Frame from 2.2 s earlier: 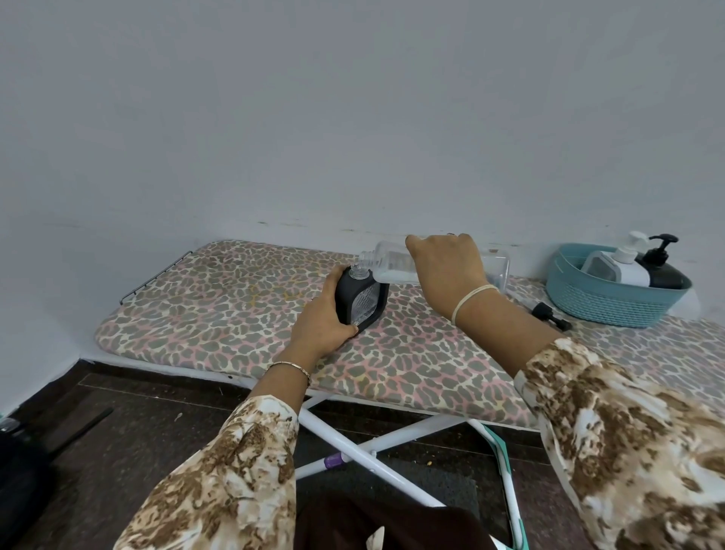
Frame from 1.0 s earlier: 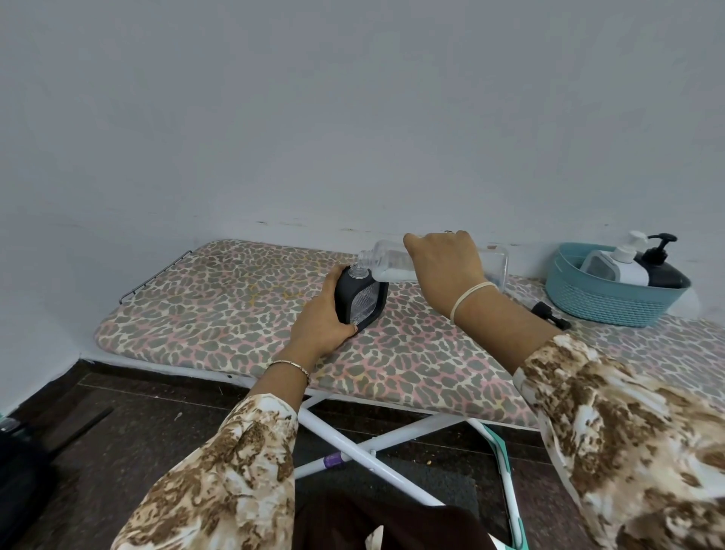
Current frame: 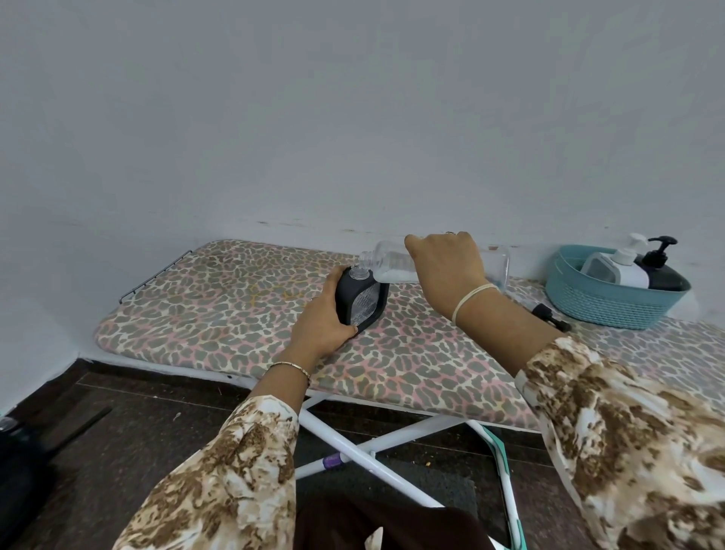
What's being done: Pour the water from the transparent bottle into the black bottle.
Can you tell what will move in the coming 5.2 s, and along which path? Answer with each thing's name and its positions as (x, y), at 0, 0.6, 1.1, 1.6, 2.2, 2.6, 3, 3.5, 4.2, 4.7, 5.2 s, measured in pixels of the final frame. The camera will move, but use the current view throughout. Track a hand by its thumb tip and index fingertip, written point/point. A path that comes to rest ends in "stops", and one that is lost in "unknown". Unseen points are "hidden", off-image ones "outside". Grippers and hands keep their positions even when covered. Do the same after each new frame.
right hand: (436, 262)/(417, 250) (437, 261)/(416, 248) (437, 260)/(418, 252) (436, 259)/(418, 251) (437, 257)/(416, 246) (436, 256)/(417, 248) (436, 256)/(419, 248) (437, 257)/(419, 248) (442, 259)/(420, 251) (441, 291)/(433, 258) (427, 282)/(450, 260)

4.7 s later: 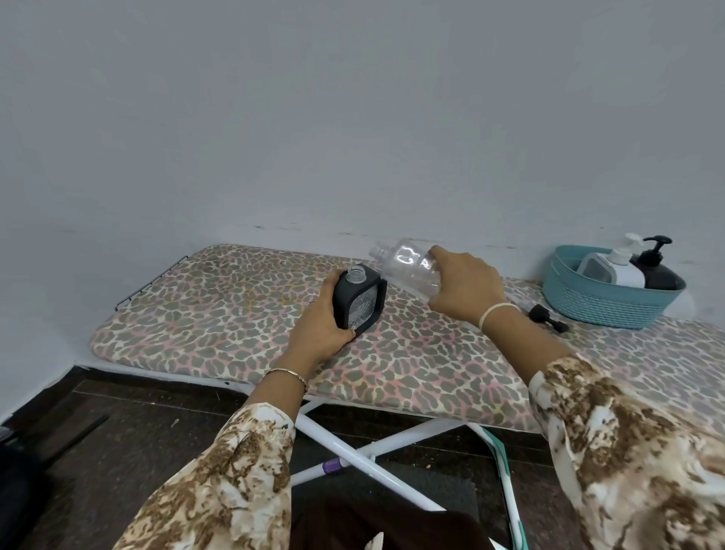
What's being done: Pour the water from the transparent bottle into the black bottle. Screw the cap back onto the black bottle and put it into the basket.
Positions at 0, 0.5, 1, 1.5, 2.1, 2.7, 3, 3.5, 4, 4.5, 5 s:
black pump cap with short tube: hidden hidden (495, 325) (491, 308) (494, 331) (505, 328) (512, 312) (447, 225) (385, 216) (360, 241) (359, 256)
left hand: (355, 331)/(342, 269) (356, 330)/(346, 268) (355, 325)/(350, 266) (363, 315)/(344, 265) stops
right hand: (439, 294)/(430, 261) (424, 284)/(447, 263) (418, 282)/(449, 262) (447, 327)/(482, 291) (483, 333)/(501, 329) (492, 328)/(507, 320) (495, 310)/(502, 303) (456, 205)/(451, 208) (381, 201)/(383, 205) (354, 234)/(354, 235) (355, 263)/(365, 258)

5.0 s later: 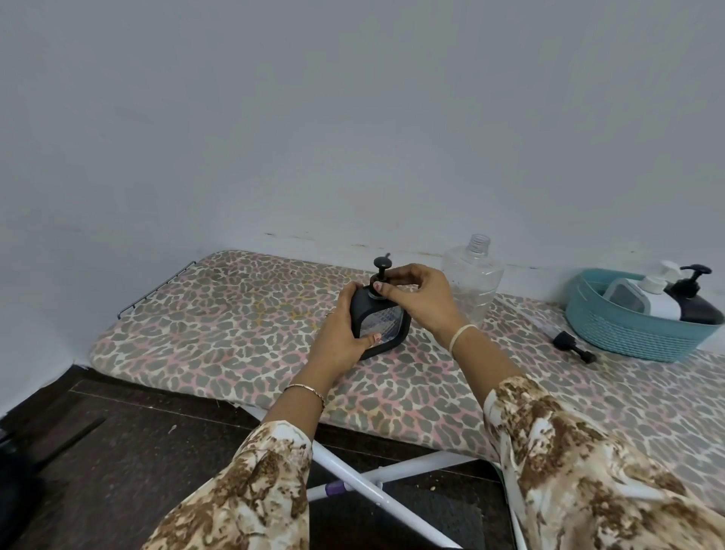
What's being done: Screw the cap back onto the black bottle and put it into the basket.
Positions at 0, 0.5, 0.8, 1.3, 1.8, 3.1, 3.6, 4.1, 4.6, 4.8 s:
black pump cap with short tube: (381, 276) (380, 274) (379, 274) (382, 274) (381, 274) (381, 277) (384, 275) (387, 273) (389, 279) (396, 282)
left hand: (377, 333)/(357, 281) (378, 333)/(356, 282) (379, 331)/(354, 280) (378, 333)/(354, 281) (378, 333)/(355, 281) (377, 335)/(353, 283) (377, 333)/(351, 285) (389, 332)/(349, 290) (392, 345)/(366, 330) (395, 350)/(370, 337)
right hand: (375, 282)/(385, 276) (372, 290)/(389, 275) (378, 285)/(382, 269) (375, 282)/(378, 269) (378, 285)/(381, 273) (375, 286)/(383, 277) (377, 282)/(378, 273) (386, 278)/(393, 272) (365, 303)/(398, 290) (356, 309)/(395, 302)

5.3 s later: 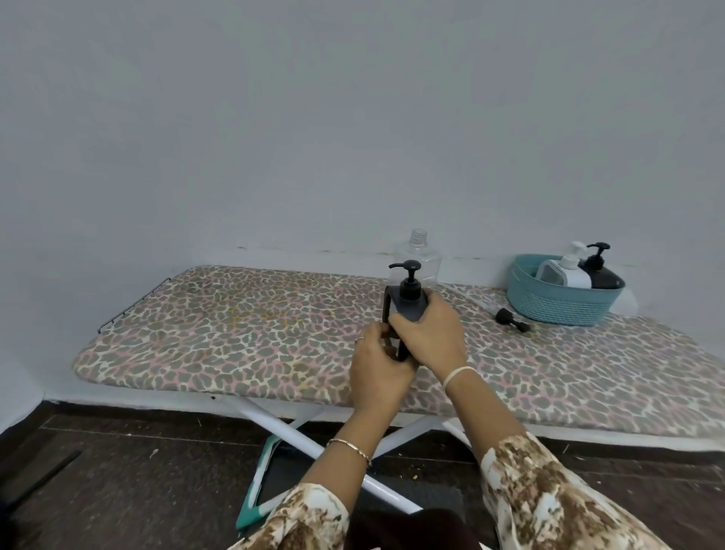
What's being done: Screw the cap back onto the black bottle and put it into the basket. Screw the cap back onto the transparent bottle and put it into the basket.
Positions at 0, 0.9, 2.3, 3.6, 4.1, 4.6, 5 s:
transparent plastic bottle: (417, 266) (417, 266) (417, 266) (417, 266) (417, 266) (414, 284) (413, 285)
black square bottle with clear window: (404, 319) (553, 234) (539, 273) (535, 268) stops
black pump cap with short tube: (409, 279) (560, 195) (547, 252) stops
black pump cap with long tube: (507, 319) (507, 319) (507, 319) (520, 277) (560, 187) (524, 97) (500, 99)
left hand: (416, 352)/(399, 335) (548, 260)/(540, 234) (530, 289)/(523, 267) (484, 322)/(473, 293) (453, 277)/(451, 258) (434, 264)/(394, 229) (439, 268)/(400, 237)
right hand: (391, 314)/(409, 303) (548, 223)/(555, 217) (539, 267)/(556, 269) (514, 276)/(529, 271) (563, 178)/(577, 176) (521, 87)/(521, 92) (496, 87)/(495, 100)

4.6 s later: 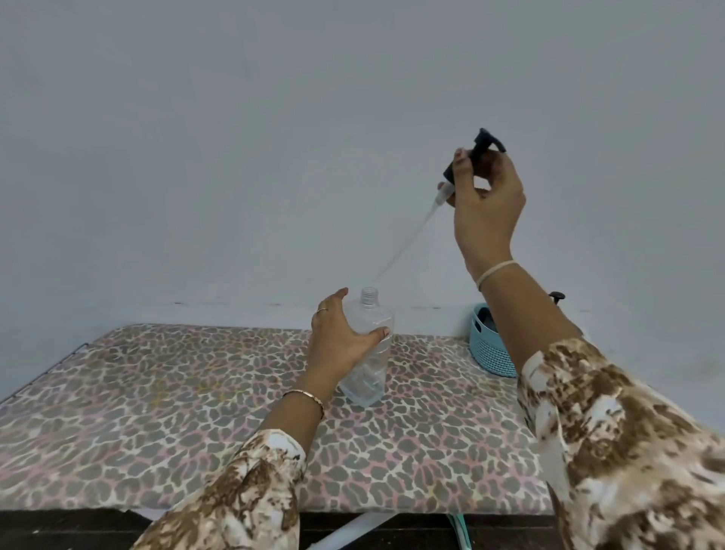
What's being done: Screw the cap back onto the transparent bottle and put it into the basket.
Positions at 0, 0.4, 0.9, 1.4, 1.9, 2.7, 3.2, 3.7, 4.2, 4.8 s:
transparent plastic bottle: (367, 348) (367, 348) (366, 350) (367, 349) (368, 348) (365, 332) stops
black pump cap with long tube: (467, 160) (443, 160) (433, 162) (376, 256) (370, 270) (367, 277) (374, 274) (374, 282) stops
left hand: (387, 327)/(344, 287) (393, 331)/(352, 294) (391, 333)/(351, 295) (391, 333)/(353, 297) (392, 329)/(353, 292) (383, 304)/(357, 290) (384, 303)/(357, 293) (387, 305)/(355, 295) (380, 307)/(352, 297) (382, 300)/(353, 290)
right hand: (461, 151)/(462, 155) (437, 149)/(438, 161) (427, 152)/(429, 161) (370, 256)/(371, 255) (368, 266)/(366, 271) (355, 290)/(372, 277) (355, 276)/(379, 279) (369, 294)/(368, 279) (374, 293)/(371, 282) (362, 294)/(368, 285)

